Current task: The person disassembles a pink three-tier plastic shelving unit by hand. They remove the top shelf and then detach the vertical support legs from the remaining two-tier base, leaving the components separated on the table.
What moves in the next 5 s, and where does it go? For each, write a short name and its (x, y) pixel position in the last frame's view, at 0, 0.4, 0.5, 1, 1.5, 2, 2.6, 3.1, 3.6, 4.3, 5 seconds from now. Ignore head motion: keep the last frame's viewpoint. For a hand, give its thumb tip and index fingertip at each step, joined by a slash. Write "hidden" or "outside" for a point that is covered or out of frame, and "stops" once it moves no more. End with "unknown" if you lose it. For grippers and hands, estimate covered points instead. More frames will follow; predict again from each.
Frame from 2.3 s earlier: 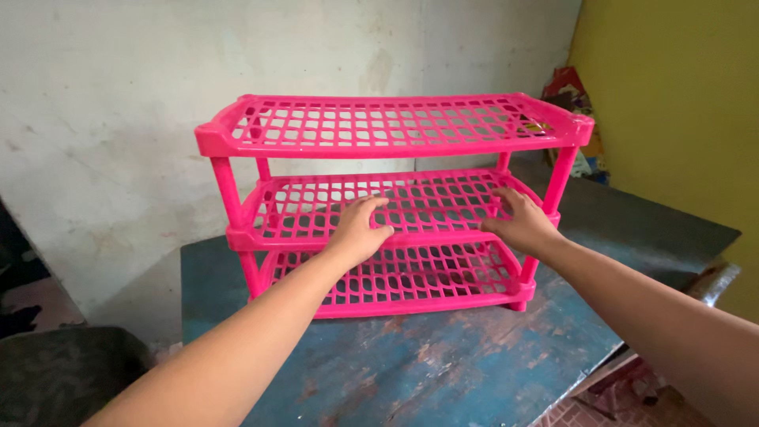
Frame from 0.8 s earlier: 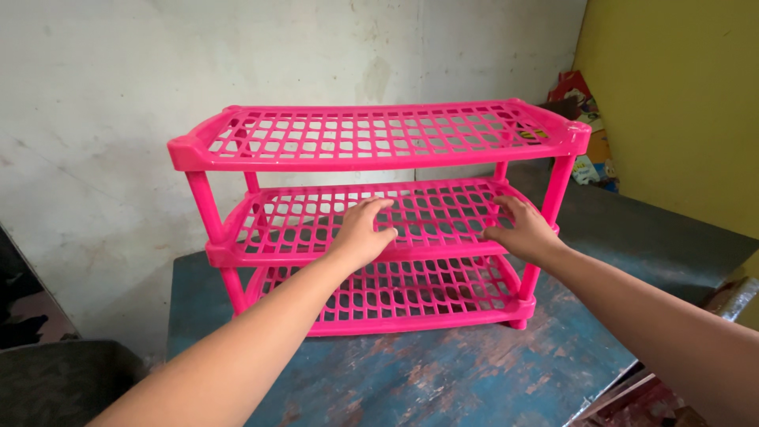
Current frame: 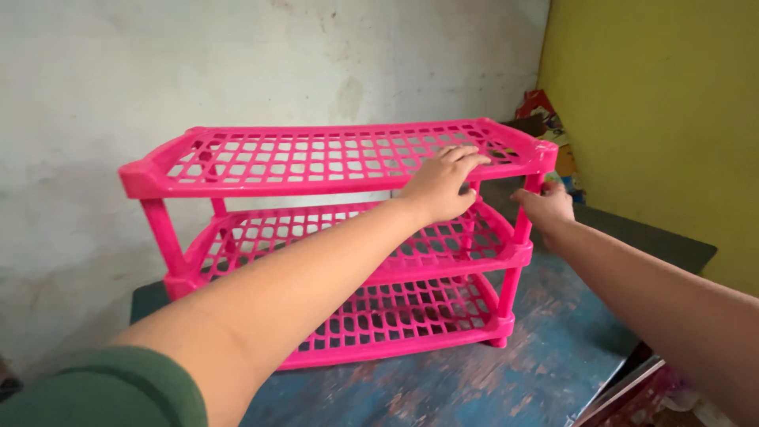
pink plastic lattice shelf: (344, 157) (344, 157) (344, 157) (360, 154) (361, 153) (366, 154) stops
pink tubular support leg: (527, 210) (527, 210) (527, 206) (535, 206) (533, 205) (534, 205) (537, 204) stops
left hand: (472, 193)/(484, 159) (498, 191)/(503, 153) (501, 197)/(506, 157) (523, 184)/(514, 158) (526, 177)/(496, 174) (525, 180)/(496, 167) (554, 182)/(553, 136) (551, 176)/(543, 134) (540, 177)/(509, 163) stops
right hand: (514, 196)/(538, 188) (519, 175)/(526, 174) (524, 175)/(522, 178) (523, 169)/(520, 170) (521, 174)/(520, 177) (525, 172)/(521, 173) (523, 170)/(526, 171) (521, 173)/(524, 169) (523, 173)/(520, 170) (525, 176)/(525, 175) (528, 166)/(525, 169)

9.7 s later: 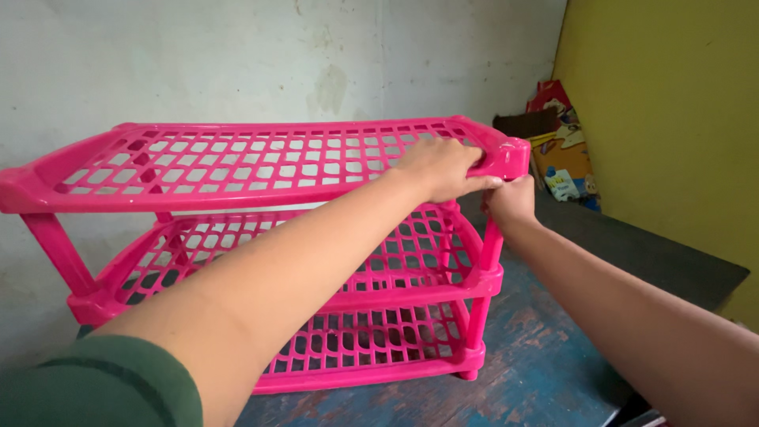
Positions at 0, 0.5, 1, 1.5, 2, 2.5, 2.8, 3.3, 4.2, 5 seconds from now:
left hand: (497, 185)/(466, 169) (496, 198)/(471, 170) (490, 190)/(467, 169) (497, 196)/(471, 168) (515, 181)/(483, 123) (525, 182)/(498, 155) (526, 176)/(506, 150) (522, 163)/(498, 143) (509, 176)/(490, 133) (509, 169)/(485, 136)
right hand: (490, 183)/(487, 188) (490, 178)/(495, 181) (496, 183)/(493, 186) (491, 176)/(488, 179) (484, 176)/(482, 178) (481, 183)/(489, 184) (480, 184)/(489, 182) (484, 178)/(486, 184) (480, 179)/(477, 172) (480, 169)/(488, 169)

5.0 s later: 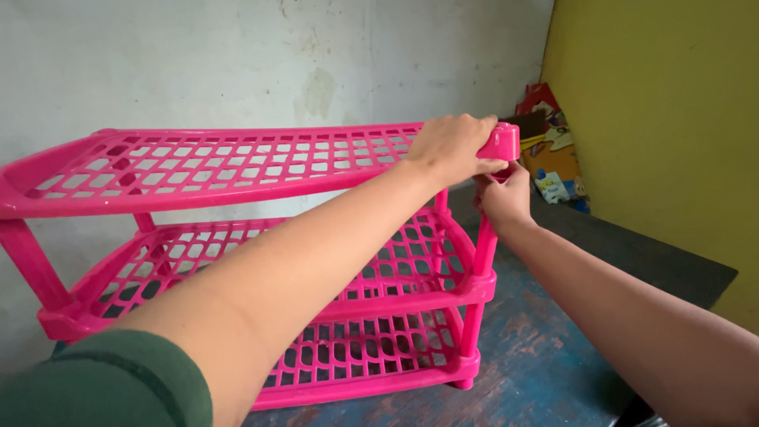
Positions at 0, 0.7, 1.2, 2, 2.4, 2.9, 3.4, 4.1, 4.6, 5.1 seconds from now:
pink plastic lattice shelf: (263, 164) (263, 167) (263, 167) (259, 156) (249, 160) (227, 166) (215, 172) (194, 180) (195, 183) (186, 184)
pink two-tier rack base: (289, 308) (289, 308) (289, 308) (280, 314) (278, 316) (253, 333) (243, 345) (228, 357) (227, 358) (220, 359)
pink tubular support leg: (489, 229) (485, 227) (486, 229) (477, 230) (457, 241) (445, 253) (427, 266) (407, 269) (418, 273) (415, 271)
left hand: (504, 169)/(480, 137) (500, 176)/(483, 139) (505, 180)/(488, 137) (494, 164)/(481, 114) (468, 189)/(463, 130) (448, 204)/(447, 139) (424, 214)/(430, 144) (397, 227)/(386, 158) (401, 232)/(378, 171) (380, 228)/(365, 188)
right hand: (475, 170)/(482, 170) (476, 171)/(477, 176) (476, 186)/(472, 178) (466, 192)/(457, 193) (443, 202)/(438, 202) (429, 211)/(422, 212) (407, 224)/(400, 226) (393, 234)/(387, 231) (408, 232)/(399, 225) (415, 234)/(403, 213)

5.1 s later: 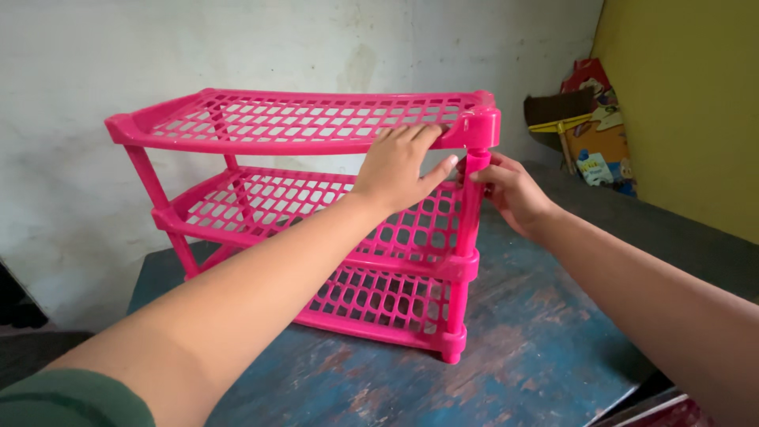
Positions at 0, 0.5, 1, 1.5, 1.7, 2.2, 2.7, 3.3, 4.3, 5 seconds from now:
pink plastic lattice shelf: (308, 121) (315, 108) (339, 101) (368, 99) (374, 97) (356, 101) (345, 100) (340, 101) (348, 101) (337, 104)
pink two-tier rack base: (330, 251) (339, 241) (363, 234) (359, 237) (361, 236) (344, 249) (361, 242) (364, 236) (369, 239) (366, 246)
left hand: (452, 160)/(440, 131) (465, 72)/(454, 81) (500, 129)/(476, 94) (482, 136)/(473, 119) (477, 137)/(471, 120) (515, 115)/(470, 105) (489, 123)/(469, 123) (490, 107)/(473, 107) (500, 96)/(480, 104) (506, 82)/(470, 99)
right hand: (476, 172)/(465, 158) (498, 157)/(481, 144) (478, 134)/(482, 124) (463, 131)/(462, 123) (462, 130)/(463, 124) (462, 133)/(461, 131) (466, 120)/(457, 124) (460, 109)/(464, 118) (461, 108)/(462, 122) (458, 114)/(458, 124)

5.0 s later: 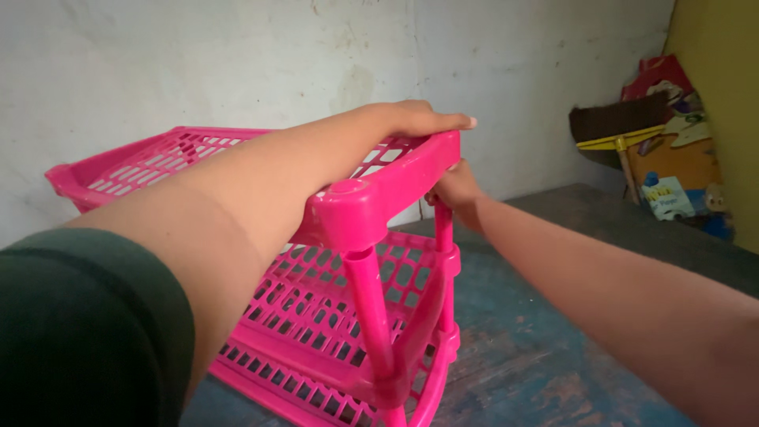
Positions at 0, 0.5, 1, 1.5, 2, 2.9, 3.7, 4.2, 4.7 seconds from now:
pink plastic lattice shelf: (261, 166) (269, 165) (279, 165) (271, 168) (274, 166) (275, 156) (277, 157) (286, 152) (284, 154)
pink two-tier rack base: (302, 326) (302, 323) (308, 318) (306, 323) (314, 317) stops
left hand: (470, 127)/(437, 145) (474, 130)/(446, 154) (471, 128)/(451, 157) (455, 119)/(429, 144) (476, 128)/(451, 160) (443, 81)/(433, 108) (479, 142)/(452, 158) (451, 174)/(444, 147) (449, 175)/(447, 128)
right hand: (421, 165)/(422, 177) (423, 173)/(409, 168) (426, 156)/(427, 169) (421, 162)/(427, 176) (425, 142)/(423, 165) (437, 164)/(440, 175) (433, 161)/(437, 173) (440, 177)/(442, 178) (436, 179)/(439, 179)

